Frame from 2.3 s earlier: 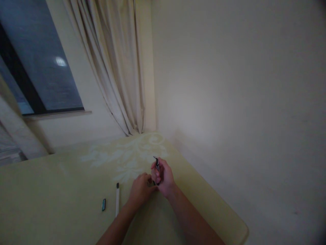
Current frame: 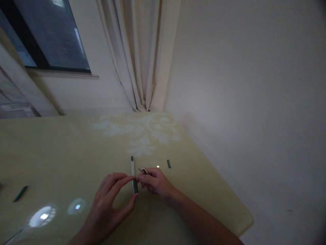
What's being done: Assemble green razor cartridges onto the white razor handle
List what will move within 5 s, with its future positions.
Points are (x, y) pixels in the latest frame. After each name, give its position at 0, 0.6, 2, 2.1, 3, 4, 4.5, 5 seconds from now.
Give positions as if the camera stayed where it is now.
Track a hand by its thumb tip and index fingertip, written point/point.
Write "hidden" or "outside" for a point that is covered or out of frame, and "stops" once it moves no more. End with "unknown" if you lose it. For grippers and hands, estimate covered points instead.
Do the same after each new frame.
white and black razor handle: (146, 172) (145, 175) (144, 180) (144, 180) (144, 188) (140, 187) (140, 190) (142, 194)
left hand: (131, 191)/(133, 178) (135, 192)/(136, 179) (138, 197)/(138, 182) (138, 197)/(138, 181) (143, 186)/(141, 197) (124, 172)/(138, 169) stops
right hand: (138, 177)/(138, 183) (138, 182)/(138, 187) (140, 188)/(138, 191) (140, 187)/(138, 190) (142, 190)/(141, 188) (140, 188)/(134, 183) (141, 187)/(134, 184) (138, 189)/(136, 188)

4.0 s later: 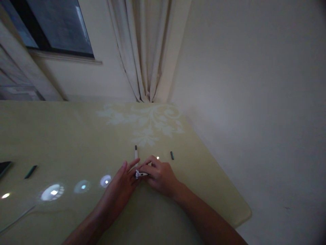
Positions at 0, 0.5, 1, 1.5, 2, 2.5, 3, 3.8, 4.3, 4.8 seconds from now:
white and black razor handle: (143, 175) (143, 177) (145, 181) (145, 180) (155, 162) (154, 163) (150, 169) (146, 174) stops
green razor cartridge: hidden hidden hidden hidden (142, 167) (141, 171) (135, 167) (135, 171) stops
left hand: (129, 160)/(142, 158) (131, 160)/(142, 158) (129, 161)/(143, 158) (134, 165)/(146, 162) (143, 177)/(140, 161) (143, 176)/(141, 164) (137, 172)/(138, 161) (137, 177)/(139, 162) stops
right hand: (143, 176)/(137, 171) (144, 175)/(137, 172) (141, 176)/(140, 176) (142, 176)/(139, 175) (142, 166)/(144, 169) (142, 168)/(145, 171) (147, 161)/(142, 178) (145, 168)/(144, 184) (144, 170)/(144, 185) (143, 171)/(141, 186)

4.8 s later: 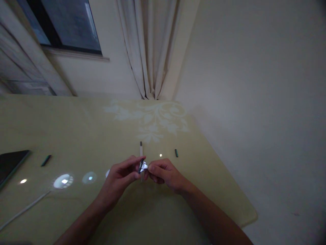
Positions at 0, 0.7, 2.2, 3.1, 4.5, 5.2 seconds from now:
white and black razor handle: (150, 169) (149, 170) (151, 170) (151, 169) (151, 167) (196, 156)
green razor cartridge: (141, 166) (141, 169) (141, 170) (142, 169) (143, 163) (186, 134)
white toothbrush with dark bristles: (142, 152) (142, 152) (142, 152) (142, 152) hidden (143, 162)
left hand: (143, 172)/(144, 158) (144, 175)/(146, 159) (145, 178)/(146, 161) (144, 178)/(146, 161) (145, 169)/(143, 156) (142, 165)/(138, 171)
right hand: (149, 166)/(146, 180) (148, 169)/(156, 182) (147, 175)/(150, 182) (146, 175)/(144, 178) (148, 162)/(150, 175) (188, 140)/(180, 142)

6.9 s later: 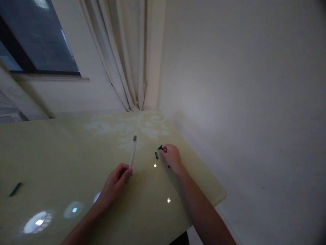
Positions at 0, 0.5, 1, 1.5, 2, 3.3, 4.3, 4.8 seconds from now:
green razor cartridge: (156, 155) (156, 155) (155, 155) (132, 172) (119, 171) (123, 182) (121, 174) (125, 176)
white toothbrush with dark bristles: (132, 160) (161, 153) (170, 149) (162, 146) (136, 166) (135, 171) (137, 166) (136, 165)
left hand: (133, 169)/(131, 174) (162, 160)/(160, 164) (156, 159)/(155, 152) (133, 174)/(132, 166) (119, 176)/(115, 167) (119, 182)/(122, 179) (117, 178)/(118, 175) (120, 185)/(121, 177)
right hand: (160, 151)/(160, 152) (158, 144)/(157, 151) (169, 138)/(168, 148) (160, 145)/(158, 149) (124, 166)/(124, 173) (123, 180)/(127, 183) (125, 171)/(128, 173) (128, 174)/(131, 173)

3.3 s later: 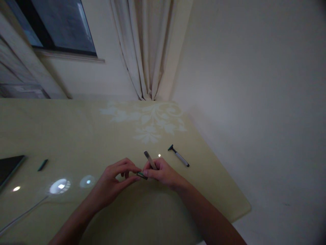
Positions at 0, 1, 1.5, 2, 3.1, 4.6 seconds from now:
green razor cartridge: (142, 176) (140, 167) (143, 170) (141, 179) (143, 174) (135, 162)
left hand: (139, 175)/(141, 173) (136, 171)/(138, 169) (139, 178)/(141, 171) (142, 186)/(147, 170) (144, 180)/(145, 164) (136, 166)/(136, 156)
right hand: (142, 174)/(145, 177) (144, 165)/(146, 167) (147, 168)/(149, 167) (145, 175)/(146, 175) (144, 165)/(145, 171) (148, 161)/(145, 167)

